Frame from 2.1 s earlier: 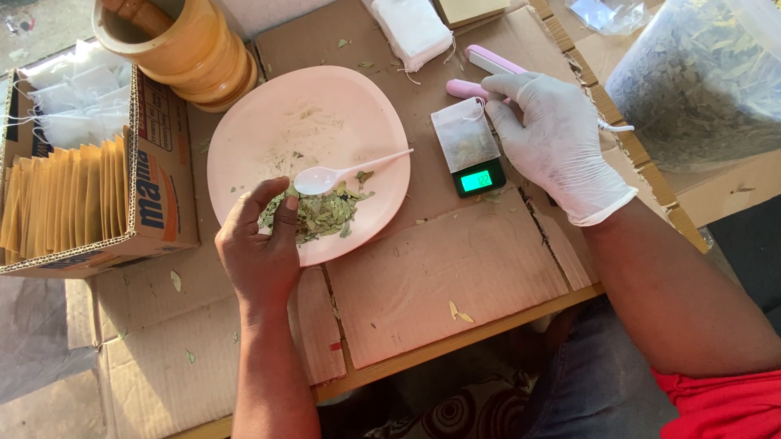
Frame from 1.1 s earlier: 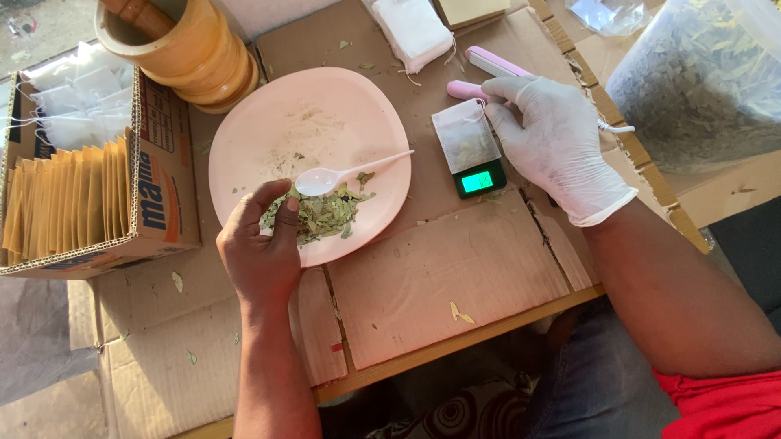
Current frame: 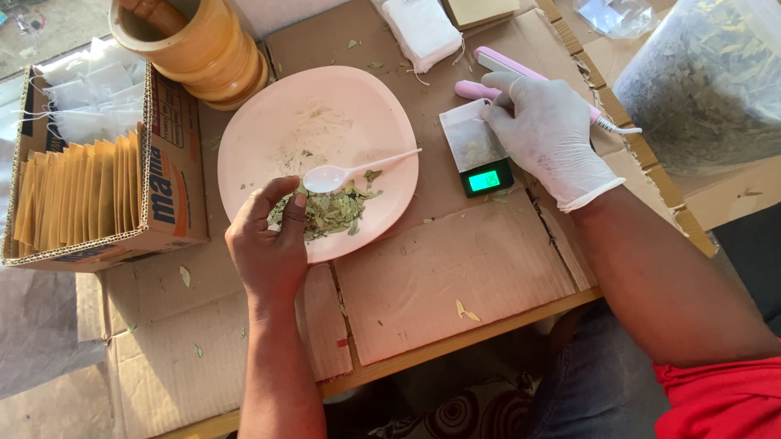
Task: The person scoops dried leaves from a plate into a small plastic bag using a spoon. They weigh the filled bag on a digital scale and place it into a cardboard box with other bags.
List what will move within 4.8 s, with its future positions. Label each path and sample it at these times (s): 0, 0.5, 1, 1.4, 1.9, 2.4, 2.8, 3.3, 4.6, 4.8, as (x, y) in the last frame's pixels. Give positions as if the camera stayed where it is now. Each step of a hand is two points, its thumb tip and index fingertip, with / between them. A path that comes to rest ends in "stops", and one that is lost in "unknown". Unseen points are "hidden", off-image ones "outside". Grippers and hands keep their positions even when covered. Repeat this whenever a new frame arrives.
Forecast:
small white drawstring tea bag: (472, 134) (395, 127) (259, 199) (241, 195) (205, 196) (195, 194) (196, 192) (199, 192) (203, 190) (207, 190)
white plastic spoon: (350, 171) (350, 171) (348, 173) (345, 174) (326, 145) (276, 149) (289, 155) (291, 159) (282, 153) (286, 149)
left hand: (299, 195)/(295, 185) (318, 202)/(297, 174) (274, 203)/(257, 201) (234, 199)/(226, 198) (198, 204)/(197, 200) (186, 204)/(186, 199) (187, 204)/(184, 198) (190, 203)/(188, 198) (196, 199)/(194, 195) (199, 199)/(197, 194)
right hand: (499, 109)/(480, 96) (433, 118)/(418, 86) (285, 174)/(269, 150) (361, 178)/(358, 165) (331, 134)/(337, 133) (282, 88)/(276, 70) (288, 139)/(281, 154) (297, 142)/(293, 159) (283, 140)/(276, 138) (291, 137)/(280, 148)

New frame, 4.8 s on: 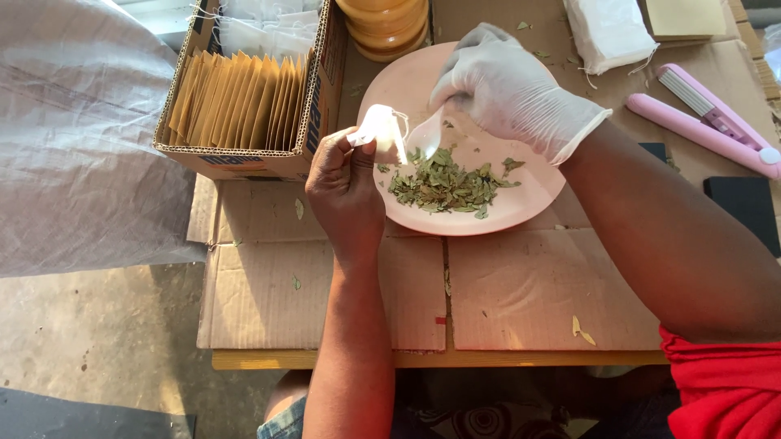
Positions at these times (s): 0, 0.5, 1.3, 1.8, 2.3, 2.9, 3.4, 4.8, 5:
small white drawstring tea bag: (382, 134) (396, 142) (431, 164) (432, 165) (422, 155) (415, 151) (364, 130) (369, 134) (373, 135)
white plastic spoon: (437, 116) (473, 111) (478, 75) (462, 82) (442, 93) (439, 89) (436, 107) (431, 117) (445, 112)
left hand: (368, 141)/(368, 135) (382, 143)/(388, 143) (415, 156)/(421, 165) (415, 153)/(410, 179) (405, 149)/(416, 152) (397, 147)/(405, 141) (343, 141)/(354, 135) (347, 142)/(356, 131) (352, 143)/(359, 130)
right hand: (447, 104)/(432, 113) (484, 99)/(469, 103) (491, 57)/(474, 64) (474, 57)/(458, 65) (453, 66)/(470, 49) (478, 56)/(464, 57) (477, 36)/(472, 31) (437, 99)/(422, 118) (452, 98)/(437, 105)

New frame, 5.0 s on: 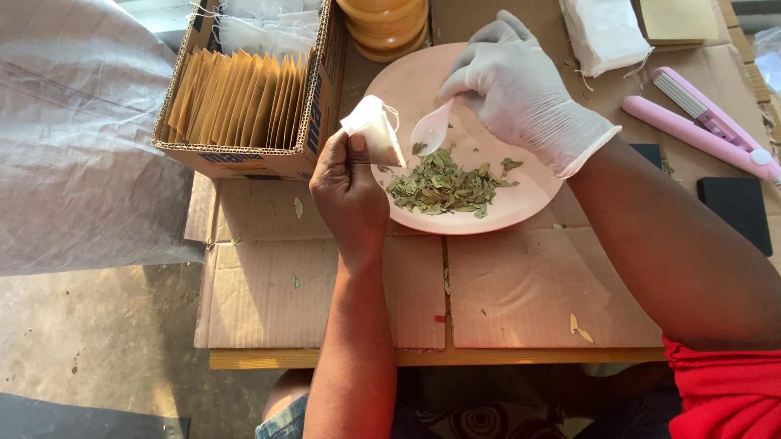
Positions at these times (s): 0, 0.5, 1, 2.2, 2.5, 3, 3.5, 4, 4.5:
small white drawstring tea bag: (375, 130) (389, 135) (391, 135) (388, 134) (390, 133) (391, 134) (390, 134) (419, 148) (425, 152)
white plastic spoon: (445, 110) (469, 113) (455, 128) (448, 141) (453, 140) (452, 131) (466, 127) (476, 51) (452, 60)
left hand: (354, 139)/(360, 126) (369, 138)/(380, 133) (369, 139)/(382, 136) (370, 136)/(379, 128) (370, 136)/(380, 128) (370, 137)/(382, 131) (371, 137)/(383, 134) (400, 143)/(410, 144) (409, 144)/(417, 151)
right hand: (453, 96)/(438, 103) (477, 97)/(465, 98) (482, 100)/(455, 126) (460, 130)/(447, 135) (462, 131)/(451, 135) (462, 119)/(450, 124) (475, 114)/(462, 121) (491, 33)/(480, 34) (507, 27)/(479, 42)

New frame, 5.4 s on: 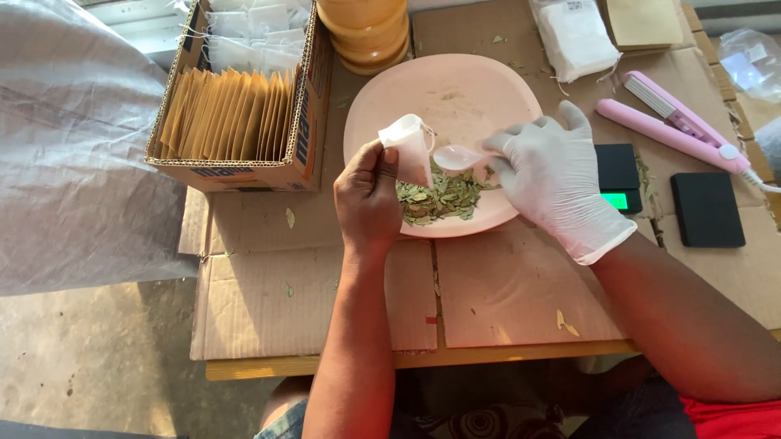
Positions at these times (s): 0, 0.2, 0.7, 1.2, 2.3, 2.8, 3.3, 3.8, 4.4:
small white drawstring tea bag: (408, 150) (425, 157) (446, 173) (476, 167) (631, 148) (624, 154) stops
left hand: (389, 149)/(400, 146) (407, 152)/(416, 146) (435, 165)/(433, 150) (469, 192)/(456, 153) (449, 172)/(446, 159) stops
right hand: (490, 160)/(487, 151) (454, 161)/(453, 138) (454, 158)/(455, 152) (491, 148)/(495, 137) (662, 135)/(651, 133) (665, 145)/(638, 129) (661, 142)/(671, 142) (687, 114)/(676, 95) (685, 115)/(674, 93)

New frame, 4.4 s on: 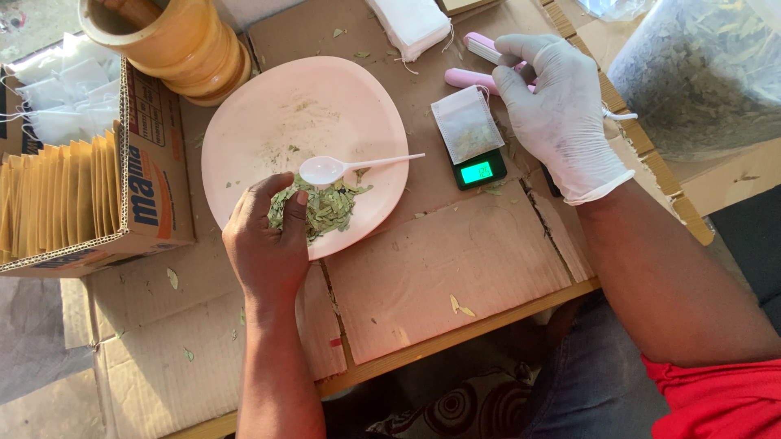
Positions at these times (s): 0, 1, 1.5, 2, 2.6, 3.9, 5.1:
small white drawstring tea bag: (466, 124) (466, 124) (465, 128) (469, 131) (367, 172) (415, 139) (468, 125)
left hand: (297, 191)/(290, 180) (297, 192)/(291, 180) (296, 191)/(289, 181) (297, 192)/(290, 181) (335, 200)/(323, 182) (338, 204)/(328, 186) (334, 204)/(325, 189)
right hand: (507, 70)/(491, 50) (495, 82)/(475, 59) (467, 83)/(448, 80) (470, 85)/(456, 102) (375, 146)/(366, 150) (403, 142)/(393, 127) (468, 103)/(451, 92)

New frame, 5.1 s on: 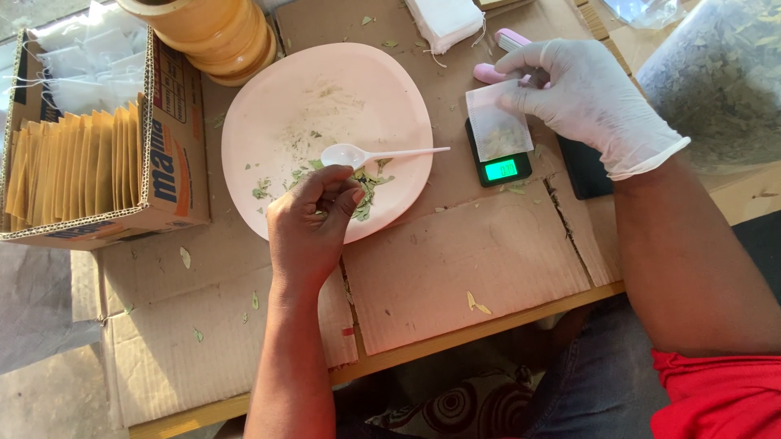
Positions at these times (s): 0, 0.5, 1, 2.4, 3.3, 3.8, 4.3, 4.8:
small white drawstring tea bag: (499, 121) (499, 124) (499, 124) (501, 125) (264, 176) (227, 177) (201, 178) (204, 178)
white plastic spoon: (373, 155) (373, 155) (373, 155) (373, 155) (373, 155) (374, 147) (331, 197) (315, 199)
left hand: (358, 192)/(350, 175) (356, 191)/(348, 175) (349, 187)/(343, 172) (344, 185)/(338, 171) (277, 184)/(258, 169) (221, 175)/(220, 177) (191, 176)/(202, 177) (191, 174)/(200, 176)
right hand: (503, 98)/(486, 86) (520, 40)/(528, 33) (530, 39)/(533, 27) (510, 77)/(490, 95) (329, 131)/(314, 112) (386, 150)/(388, 149) (339, 194)/(350, 189) (323, 198)/(334, 192)

